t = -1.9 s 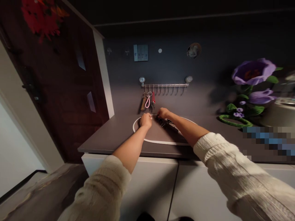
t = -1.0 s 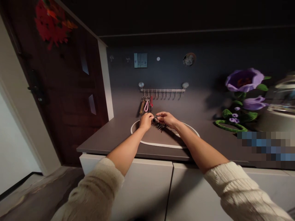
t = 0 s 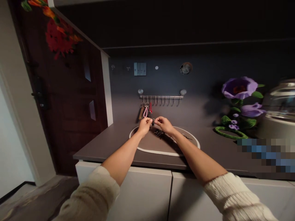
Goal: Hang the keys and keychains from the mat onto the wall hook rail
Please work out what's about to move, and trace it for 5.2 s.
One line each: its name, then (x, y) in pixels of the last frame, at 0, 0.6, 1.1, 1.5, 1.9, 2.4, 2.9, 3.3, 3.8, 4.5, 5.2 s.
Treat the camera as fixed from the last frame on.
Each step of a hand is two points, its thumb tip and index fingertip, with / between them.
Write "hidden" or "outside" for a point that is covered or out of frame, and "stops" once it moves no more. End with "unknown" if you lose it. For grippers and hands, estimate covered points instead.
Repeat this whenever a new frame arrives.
small black-headed key set: (153, 123) (155, 115) (156, 106) (155, 106) stops
small black-headed key set: hidden hidden hidden hidden hidden hidden hidden hidden (158, 132) (155, 127) (156, 122)
left hand: (152, 120)/(153, 121) (151, 123)/(152, 124) (152, 127)/(154, 128) (152, 127)/(154, 129) (152, 127)/(153, 128) (152, 127)/(153, 128) (156, 131)/(156, 131) (157, 132)/(155, 134) (155, 132)/(154, 133) (151, 126)/(151, 127) (152, 122)/(152, 123)
right hand: (154, 121)/(155, 122) (157, 112)/(158, 113) (157, 103)/(157, 102) (157, 103)/(156, 102) (156, 105)/(155, 105) (158, 108)/(157, 107) (161, 120)/(160, 121) (162, 127)/(160, 127) (160, 128)/(159, 127) (160, 127)/(159, 127) (157, 124)/(158, 124)

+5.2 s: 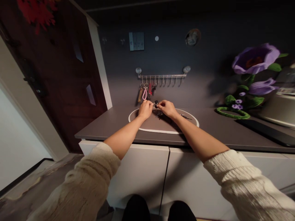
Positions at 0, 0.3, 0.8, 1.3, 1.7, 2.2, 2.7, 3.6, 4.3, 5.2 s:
small black-headed key set: (156, 104) (156, 104) (156, 103) (161, 103) (162, 94) (160, 85) (161, 87) stops
left hand: (152, 104)/(152, 105) (152, 103)/(153, 105) (151, 104)/(151, 107) (154, 108)/(154, 112) (155, 108)/(155, 111) (155, 108)/(155, 111) (155, 108)/(155, 111) (156, 110)/(156, 112) (156, 112)/(157, 113) (162, 112)/(159, 112)
right hand: (157, 105)/(158, 106) (158, 104)/(158, 105) (160, 102)/(159, 102) (162, 100)/(162, 101) (164, 90)/(163, 91) (162, 81)/(162, 81) (162, 83)/(162, 83) (162, 87)/(160, 87) (164, 102)/(165, 101) (167, 111)/(165, 110)

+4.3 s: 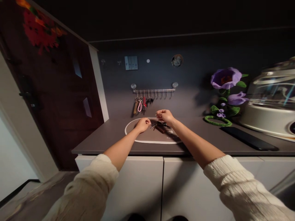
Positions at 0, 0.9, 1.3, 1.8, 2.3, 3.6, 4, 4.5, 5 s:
small silver keys on a ring: (153, 127) (154, 126) (153, 126) (148, 125) (151, 122) (154, 117) (156, 107) (155, 99) (154, 100)
left hand: (150, 123)/(151, 124) (156, 122)/(153, 122) (154, 124)/(153, 124) (150, 122)/(150, 123) (153, 118)/(153, 117) (153, 114)/(154, 113) (152, 116)/(152, 117) (150, 119)/(152, 119) (150, 119)/(151, 120)
right hand: (157, 113)/(157, 113) (160, 122)/(158, 120) (160, 122)/(158, 120) (160, 122)/(158, 121) (158, 120)/(156, 120) (156, 113)/(157, 115) (158, 103)/(159, 105) (158, 95)/(157, 96) (157, 97)/(157, 96)

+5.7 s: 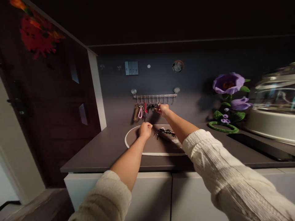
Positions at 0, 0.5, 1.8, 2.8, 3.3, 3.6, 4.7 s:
bunch of silver keys: (156, 136) (156, 136) (156, 135) (151, 133) (151, 132) (151, 131) (154, 130)
left hand: (151, 126)/(152, 127) (153, 128)/(154, 128) (154, 133)/(156, 134) (152, 131)/(149, 133) (151, 124)/(150, 128) (153, 123)/(150, 127) (156, 119)/(153, 125)

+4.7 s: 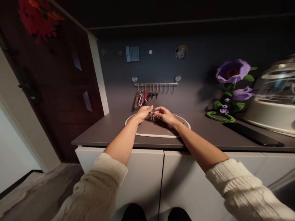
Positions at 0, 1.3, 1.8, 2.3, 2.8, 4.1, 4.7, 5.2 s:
bunch of silver keys: (153, 115) (161, 108) (164, 96) (161, 95) stops
left hand: (155, 105)/(152, 111) (154, 108)/(155, 111) (156, 111)/(156, 115) (156, 111)/(156, 115) (155, 111)/(155, 115) (157, 113)/(158, 115) (162, 119)/(157, 122) (159, 117)/(158, 118)
right hand: (155, 112)/(155, 110) (162, 103)/(164, 106) (166, 92)/(166, 92) (163, 90)/(162, 90) (163, 92)/(162, 92) (163, 98)/(164, 97) (165, 112)/(163, 110) (165, 115)/(162, 112)

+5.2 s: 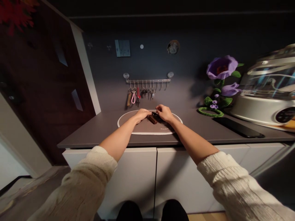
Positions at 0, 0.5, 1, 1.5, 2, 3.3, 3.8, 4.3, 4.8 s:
key bunch with brown leather fob: (153, 118) (150, 114) (151, 111) (150, 110) (153, 112) (152, 110) (160, 98) (159, 93) (159, 95)
left hand: (152, 114)/(152, 115) (149, 107)/(149, 107) (148, 103)/(148, 104) (147, 102)/(147, 103) (152, 108)/(152, 108) (148, 102)/(151, 105) (149, 106)/(151, 110) stops
right hand: (158, 111)/(155, 109) (156, 109)/(154, 109) (153, 108)/(154, 109) (155, 104)/(156, 106) (158, 101)/(158, 103) (156, 101)/(157, 103) (163, 88)/(163, 90) (160, 83)/(160, 86) (160, 87)/(159, 88)

